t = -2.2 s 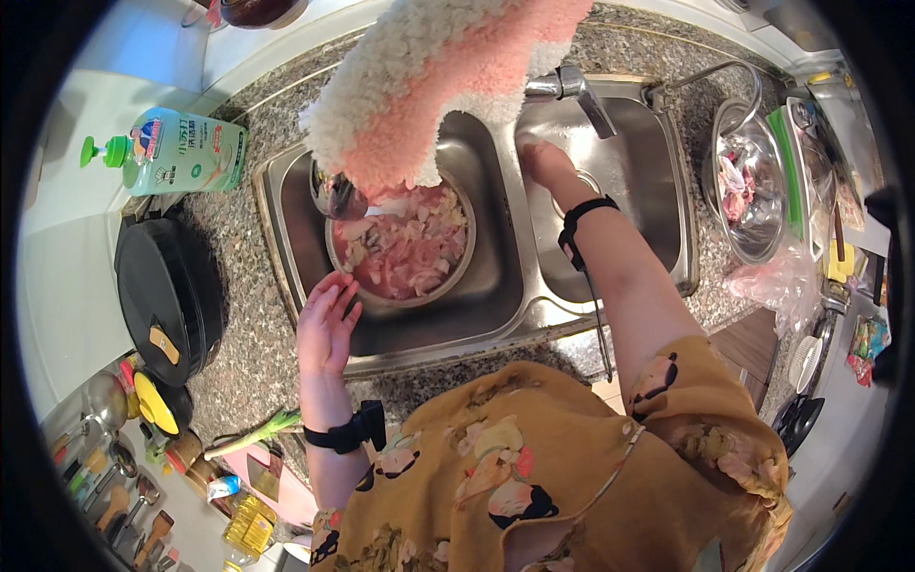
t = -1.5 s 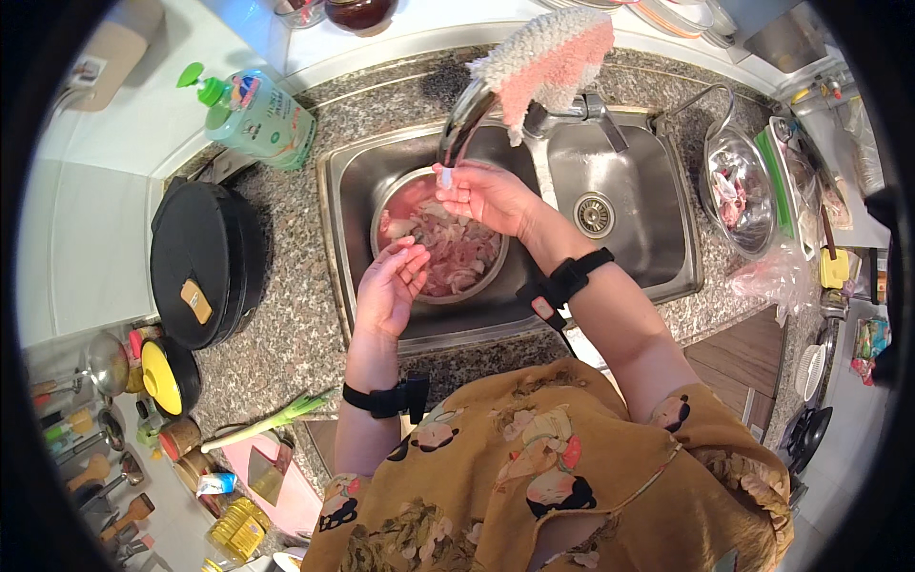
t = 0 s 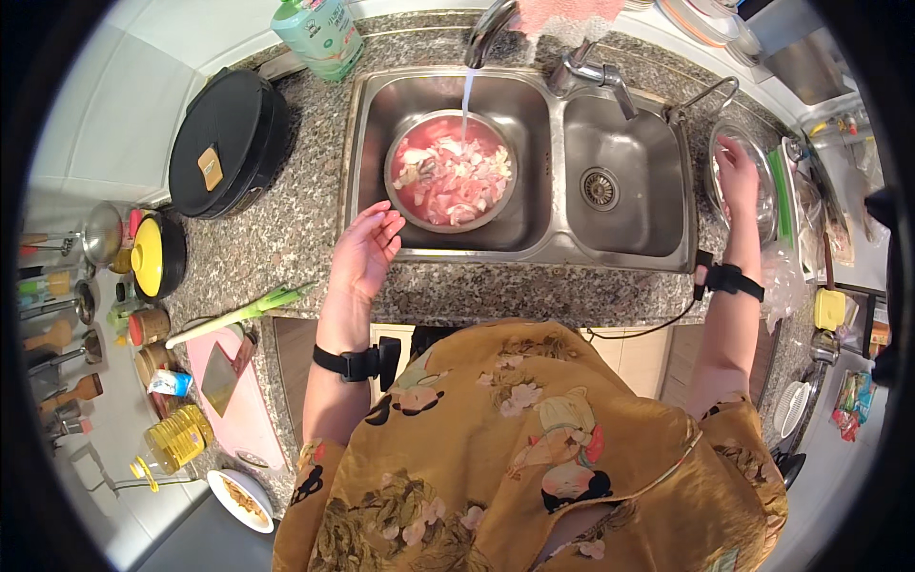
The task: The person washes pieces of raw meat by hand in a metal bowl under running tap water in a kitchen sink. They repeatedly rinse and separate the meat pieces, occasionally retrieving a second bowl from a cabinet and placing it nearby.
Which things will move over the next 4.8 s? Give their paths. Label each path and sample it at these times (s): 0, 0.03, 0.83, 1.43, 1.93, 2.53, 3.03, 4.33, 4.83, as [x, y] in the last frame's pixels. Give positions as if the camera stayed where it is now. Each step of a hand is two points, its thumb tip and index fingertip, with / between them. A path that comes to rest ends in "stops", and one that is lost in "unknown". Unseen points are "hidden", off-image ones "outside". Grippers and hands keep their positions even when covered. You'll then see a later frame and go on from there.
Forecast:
raw meat piece with white fat: hidden hidden hidden [458, 144] [451, 136] [428, 141] [426, 153] [427, 139] [440, 135]
left hand: [376, 215]/[384, 204] [375, 214]/[384, 203] [353, 207]/[360, 199] [452, 152]/[449, 148] [436, 141]/[435, 132] [419, 140]/[421, 130] [410, 119]/[440, 118] [400, 124]/[431, 125] [422, 121]/[439, 139]
right hand: [713, 151]/[717, 141] [696, 141]/[697, 129] [451, 179]/[444, 156] [460, 134]/[457, 131] [455, 138]/[449, 128] [449, 151]/[433, 143] [471, 122]/[447, 140] [481, 115]/[471, 110] [458, 140]/[454, 125]

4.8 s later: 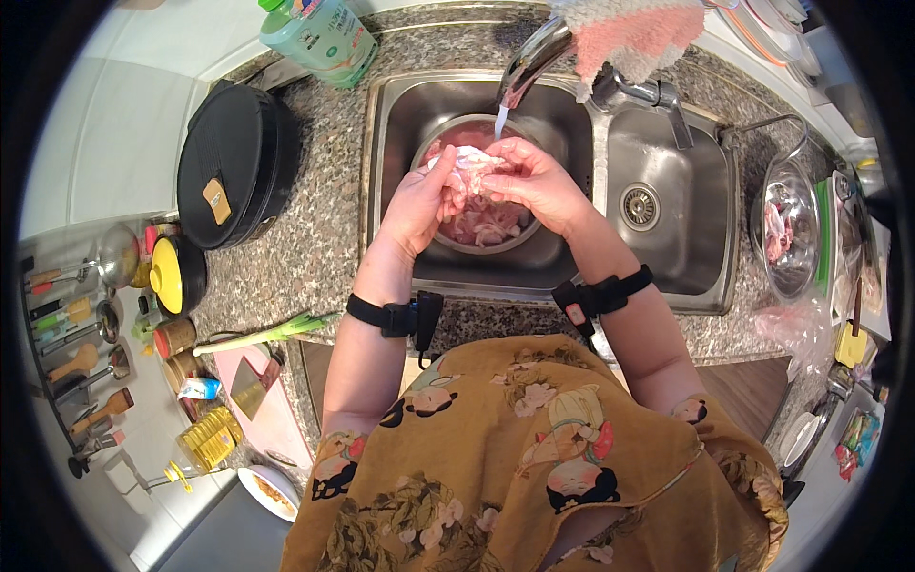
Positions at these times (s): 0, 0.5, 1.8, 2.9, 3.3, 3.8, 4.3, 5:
raw meat piece with white fat: [469, 167] [486, 134] hidden hidden hidden hidden hidden hidden
pale fatty meat slice: hidden hidden hidden [484, 166] [463, 158] [485, 158] [488, 158] [495, 143]
left hand: [447, 150]/[467, 171] [466, 133]/[477, 119] [413, 179]/[422, 170] [471, 170]/[478, 159] [453, 159]/[465, 148] [477, 158]/[487, 148] [461, 149]/[475, 145] [441, 162]/[442, 153]
right hand: [490, 176]/[484, 154] [499, 145]/[497, 118] [566, 181]/[565, 154] [495, 152]/[483, 145] [476, 215]/[463, 193] [503, 160]/[499, 151] [516, 132]/[496, 135] [508, 131]/[506, 113]

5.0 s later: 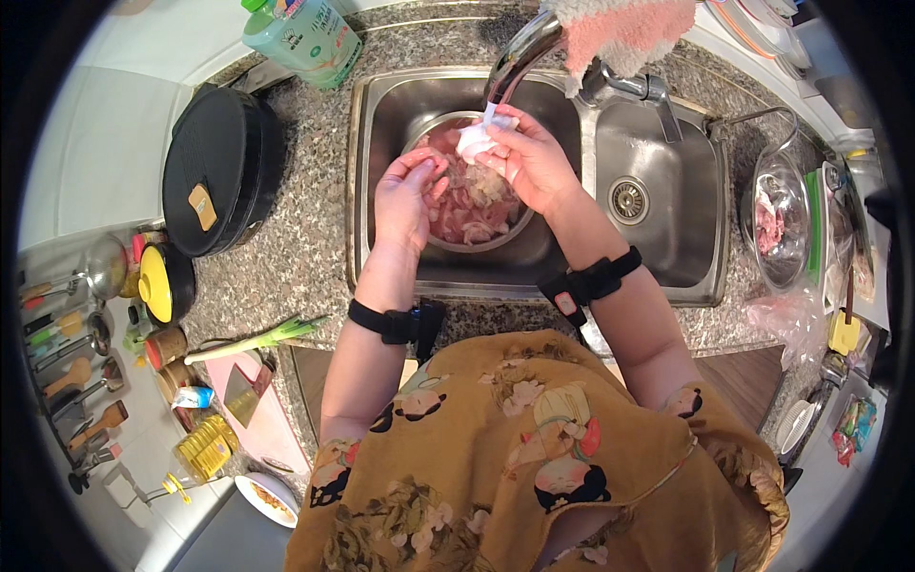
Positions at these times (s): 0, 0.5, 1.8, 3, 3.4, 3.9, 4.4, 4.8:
pale fatty meat slice: [482, 140] [779, 187] hidden hidden hidden hidden hidden hidden
pink and white meat chunk: hidden hidden [485, 171] [460, 167] [475, 145] [471, 152] [474, 158] [475, 170]
left hand: [428, 160]/[429, 151] [399, 179]/[401, 167] [444, 176]/[451, 172] [450, 139]/[464, 134] [458, 150]/[458, 124] [453, 149]/[454, 118] [433, 147]/[440, 134] [415, 158]/[422, 122]
right hand: [495, 127]/[492, 110] [792, 190]/[802, 177] [482, 172]/[478, 165] [483, 157]/[460, 137] [500, 133]/[496, 106] [485, 136]/[473, 124] [496, 131]/[471, 125] [488, 149]/[471, 141]

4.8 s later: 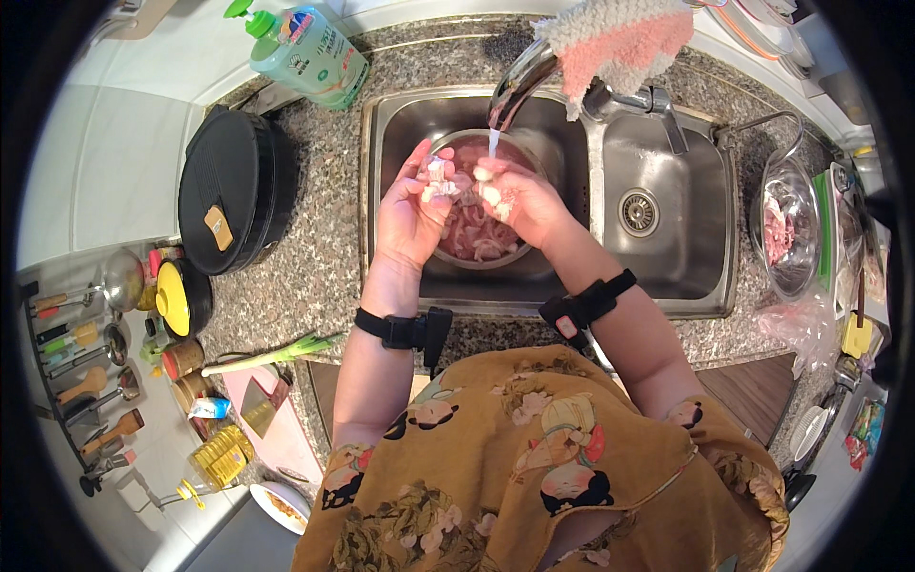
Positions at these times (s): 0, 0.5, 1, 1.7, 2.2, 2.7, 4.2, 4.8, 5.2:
pink and white meat chunk: [483, 190] [475, 182] [478, 170] [480, 182] [480, 182] [472, 176] [490, 179] [770, 240] [788, 241]
left hand: [424, 180]/[430, 144] [430, 162]/[443, 146] [440, 165]/[446, 150] [475, 182]/[473, 162] [459, 171]/[468, 160] [441, 164]/[465, 163] [445, 178]/[448, 157] [502, 143]/[497, 118] [476, 159]/[470, 139]
right hand: [496, 170]/[480, 161] [484, 160]/[468, 164] [504, 145]/[488, 143] [477, 158]/[473, 158] [487, 155]/[477, 158] [487, 161]/[480, 151] [491, 161]/[485, 152] [779, 228]/[774, 220] [805, 224]/[805, 216]

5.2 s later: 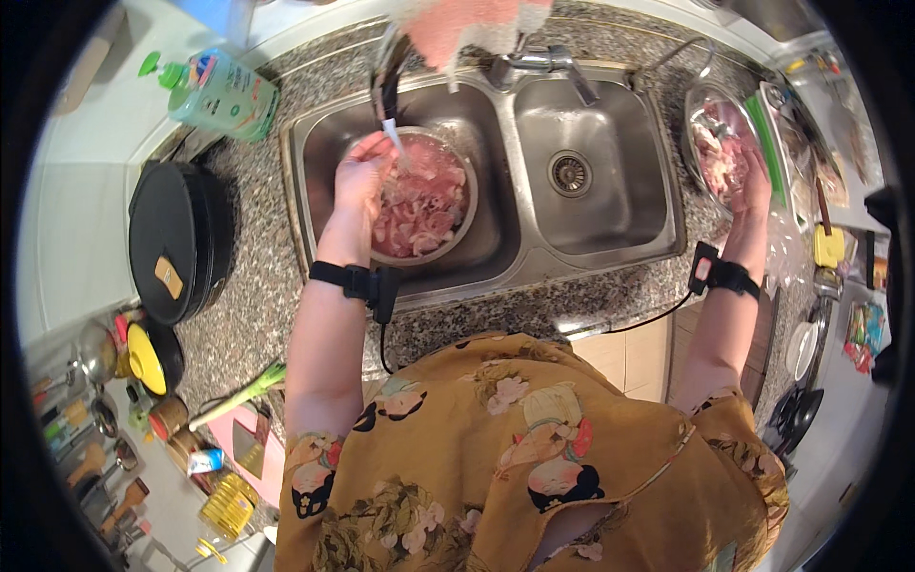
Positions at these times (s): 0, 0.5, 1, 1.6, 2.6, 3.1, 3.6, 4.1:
pink raw meat piece: hidden hidden [397, 192] [376, 181] [405, 183] [433, 202] [435, 201] [446, 158]
left hand: [393, 157]/[384, 140] [399, 211]/[408, 214] [388, 195]/[393, 190] [384, 187]/[378, 170] [407, 195]/[408, 178] [394, 169]/[390, 172] [397, 179]/[392, 175] [380, 165]/[383, 174]
right hand: [742, 144]/[741, 138] [422, 221]/[414, 187] [409, 184]/[408, 185] [392, 159]/[388, 167] [391, 158]/[377, 166] [414, 177]/[409, 189] [430, 181]/[427, 193] [446, 145]/[435, 142]

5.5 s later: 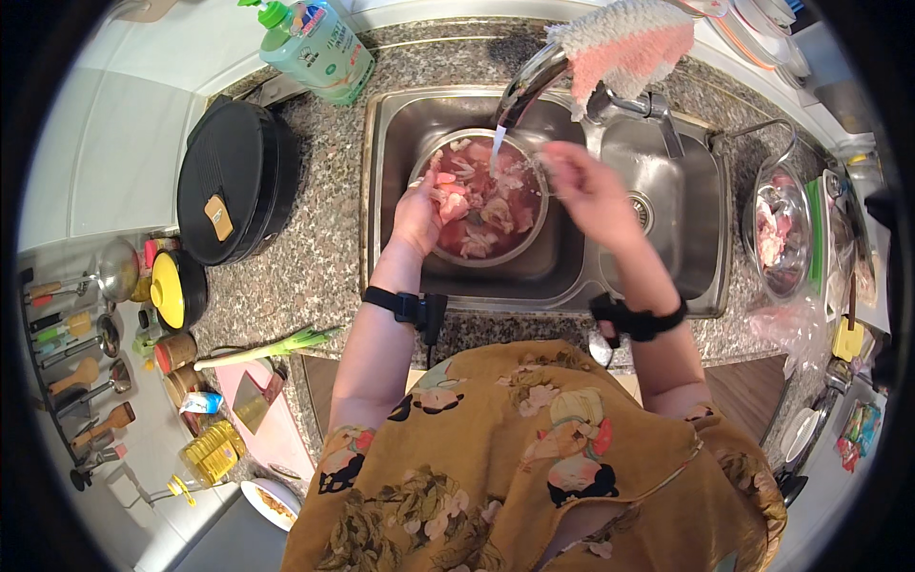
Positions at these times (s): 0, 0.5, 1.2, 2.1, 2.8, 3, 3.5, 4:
pink raw meat piece: [563, 174] [782, 231] hidden hidden hidden hidden hidden hidden
stringy raw meat strip: [450, 200] [446, 198] [469, 197] [476, 161] [471, 179] [480, 191] [463, 203] [443, 219]
left hand: [430, 171]/[453, 177] [428, 161]/[453, 172] [434, 152]/[468, 165] [458, 172]/[465, 164] [468, 181]/[461, 177] [475, 194]/[477, 193] [461, 207]/[464, 206] [437, 216]/[446, 212]
right hand: [563, 172]/[555, 150] [790, 219]/[795, 207] [500, 166]/[465, 176] [487, 130]/[477, 117] [480, 141]/[487, 134] [484, 138]/[489, 134] [465, 154]/[463, 150] [479, 155]/[478, 160]

